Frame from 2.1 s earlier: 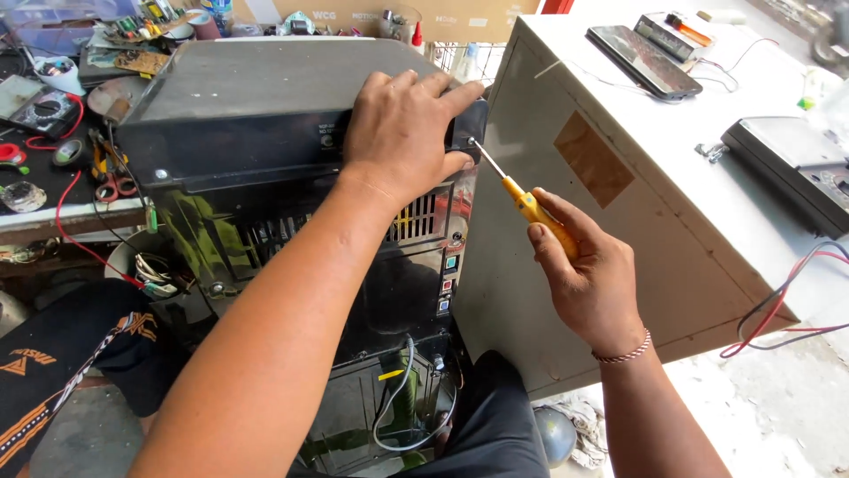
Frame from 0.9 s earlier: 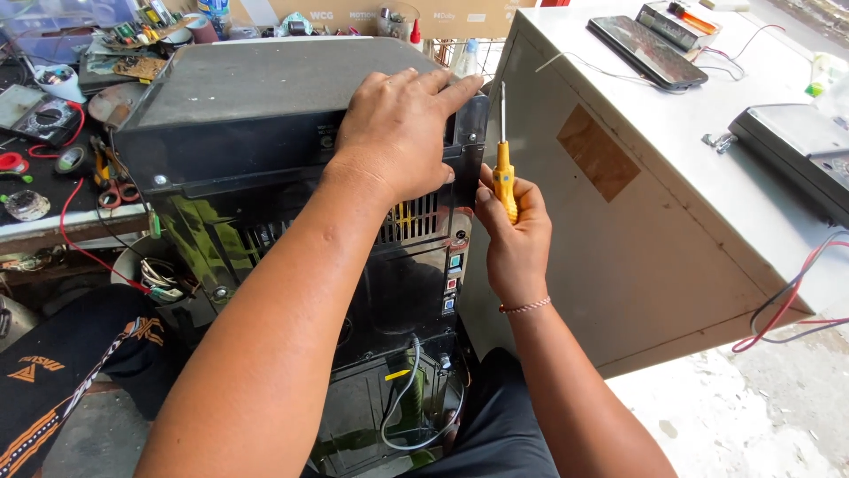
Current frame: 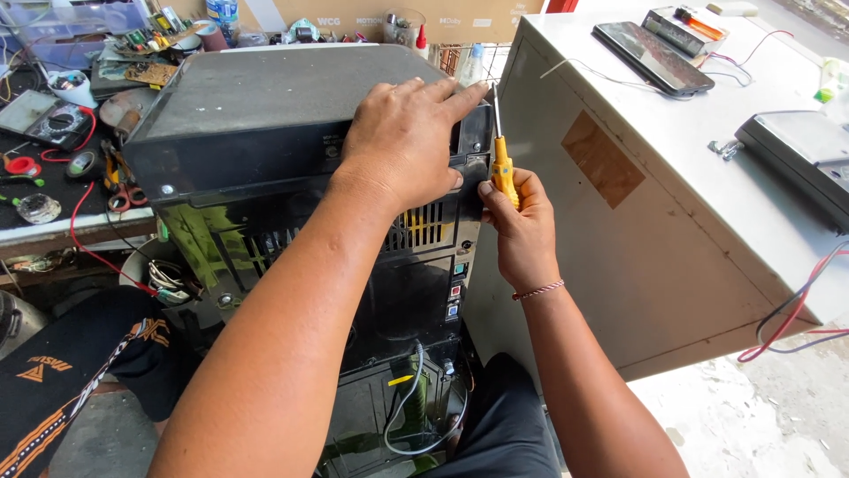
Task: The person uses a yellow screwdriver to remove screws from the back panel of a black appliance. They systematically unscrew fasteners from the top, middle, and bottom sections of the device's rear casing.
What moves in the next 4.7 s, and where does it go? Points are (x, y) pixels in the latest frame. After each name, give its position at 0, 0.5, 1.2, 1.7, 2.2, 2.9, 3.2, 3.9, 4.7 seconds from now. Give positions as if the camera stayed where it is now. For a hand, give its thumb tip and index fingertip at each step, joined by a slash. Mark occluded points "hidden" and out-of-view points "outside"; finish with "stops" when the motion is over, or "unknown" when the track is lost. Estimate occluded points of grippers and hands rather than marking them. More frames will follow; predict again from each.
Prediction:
yellow screwdriver: (501, 162) (516, 216) (346, 331) (300, 342) (292, 347) (287, 359) (264, 372) (232, 382) (213, 386)
small silver screw: hidden hidden (199, 310) (199, 310) (199, 310) (215, 302) (207, 305) (193, 308) (190, 308)
left hand: (461, 180)/(482, 85) (468, 171)/(483, 81) (184, 307)/(137, 256) (231, 315)/(214, 292) (228, 308)/(210, 292) (229, 309)/(210, 292) (225, 311)/(211, 294) (256, 453)/(240, 433) (247, 446)/(188, 451)
right hand: (484, 185)/(492, 180) (512, 247)/(522, 228) (366, 364)/(360, 324) (313, 371)/(312, 333) (304, 380)/(308, 339) (303, 384)/(296, 366) (281, 390)/(268, 406) (232, 408)/(246, 412) (229, 374)/(185, 390)

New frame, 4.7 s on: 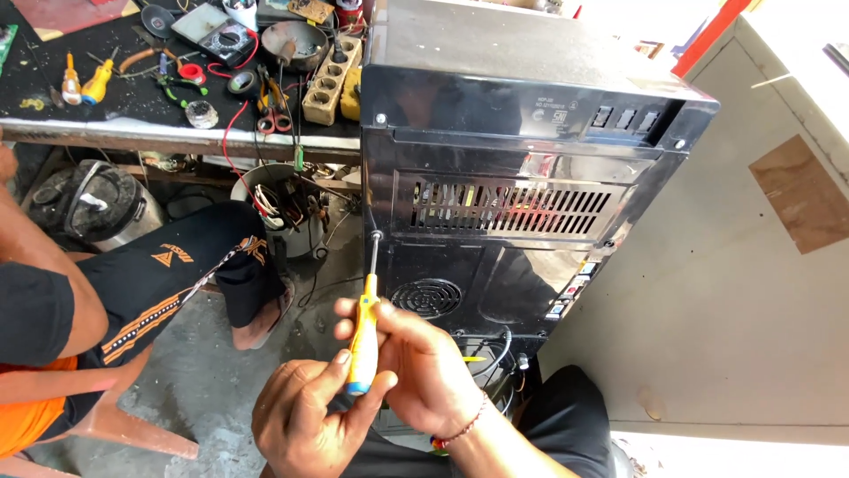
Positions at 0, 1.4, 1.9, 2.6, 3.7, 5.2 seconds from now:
yellow screwdriver: (367, 312) (373, 305) (365, 295) (379, 302) (375, 311) (370, 311)
left hand: (391, 377)/(345, 364) (370, 371)/(369, 333) (375, 333)/(343, 305) (402, 337)/(366, 342) (361, 335)/(396, 316) (366, 321)/(379, 333)
right hand: (380, 305)/(338, 309) (410, 283)/(434, 313) (452, 147)/(495, 51) (452, 145)/(497, 52) (451, 145)/(499, 55) (383, 265)/(346, 274)

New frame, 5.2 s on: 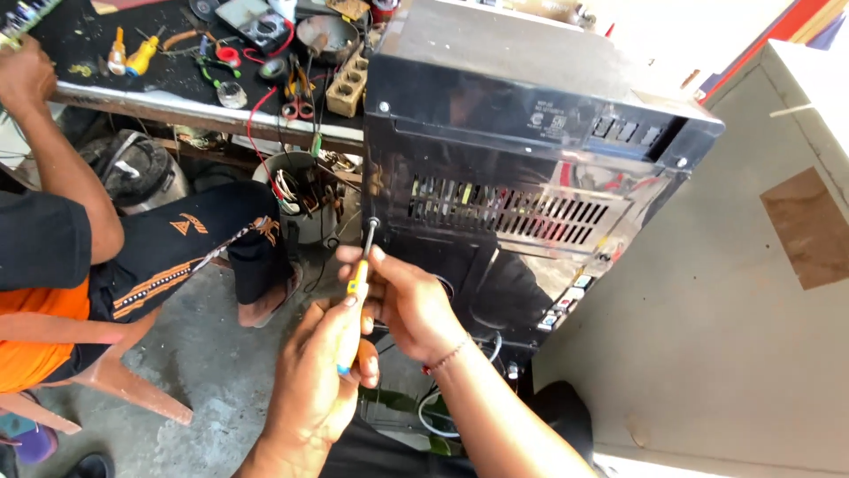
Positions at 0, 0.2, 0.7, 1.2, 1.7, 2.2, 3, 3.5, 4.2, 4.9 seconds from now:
yellow screwdriver: (357, 292) (361, 290) (347, 293) (350, 294) (351, 295) (354, 298) (331, 308) (346, 322) (490, 343) (452, 352)
left hand: (351, 302)/(362, 315) (355, 301)/(367, 310) (350, 328)/(330, 328) (360, 342)/(328, 335) (362, 352)/(329, 324) (355, 341)/(335, 322) (305, 347)/(311, 340) (338, 364)/(326, 347) (371, 231)/(375, 221) (374, 223)/(371, 228)
right hand: (374, 250)/(339, 255) (370, 249)/(345, 255) (363, 244)/(344, 251) (361, 242)/(343, 258) (365, 242)/(344, 254) (369, 235)/(349, 252) (379, 223)/(361, 225) (343, 346)/(324, 324) (482, 360)/(470, 340) (443, 374)/(432, 357)

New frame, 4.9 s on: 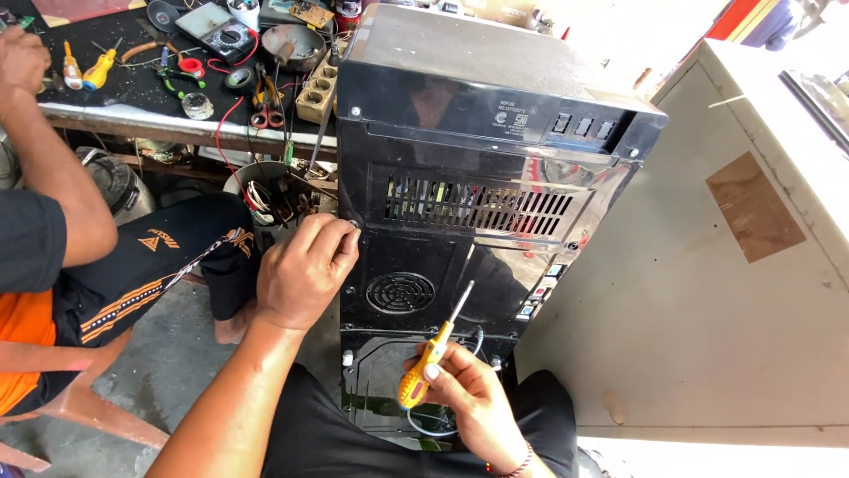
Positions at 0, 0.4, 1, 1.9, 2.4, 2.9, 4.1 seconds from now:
yellow screwdriver: (435, 348) (429, 354) (428, 357) (423, 367) (424, 365) (427, 369) (476, 387)
left hand: (351, 227)/(349, 232) (350, 236)/(355, 226) (348, 232)/(352, 226) (353, 231)/(344, 233) (355, 234)/(344, 235) (356, 245)/(346, 251) (442, 396)/(445, 377)
right hand: (428, 370)/(416, 354) (423, 372)/(412, 357) (422, 376)/(411, 360) (417, 387)/(406, 371) (418, 385)/(405, 371) (421, 390)/(410, 373) (447, 403)/(452, 406)

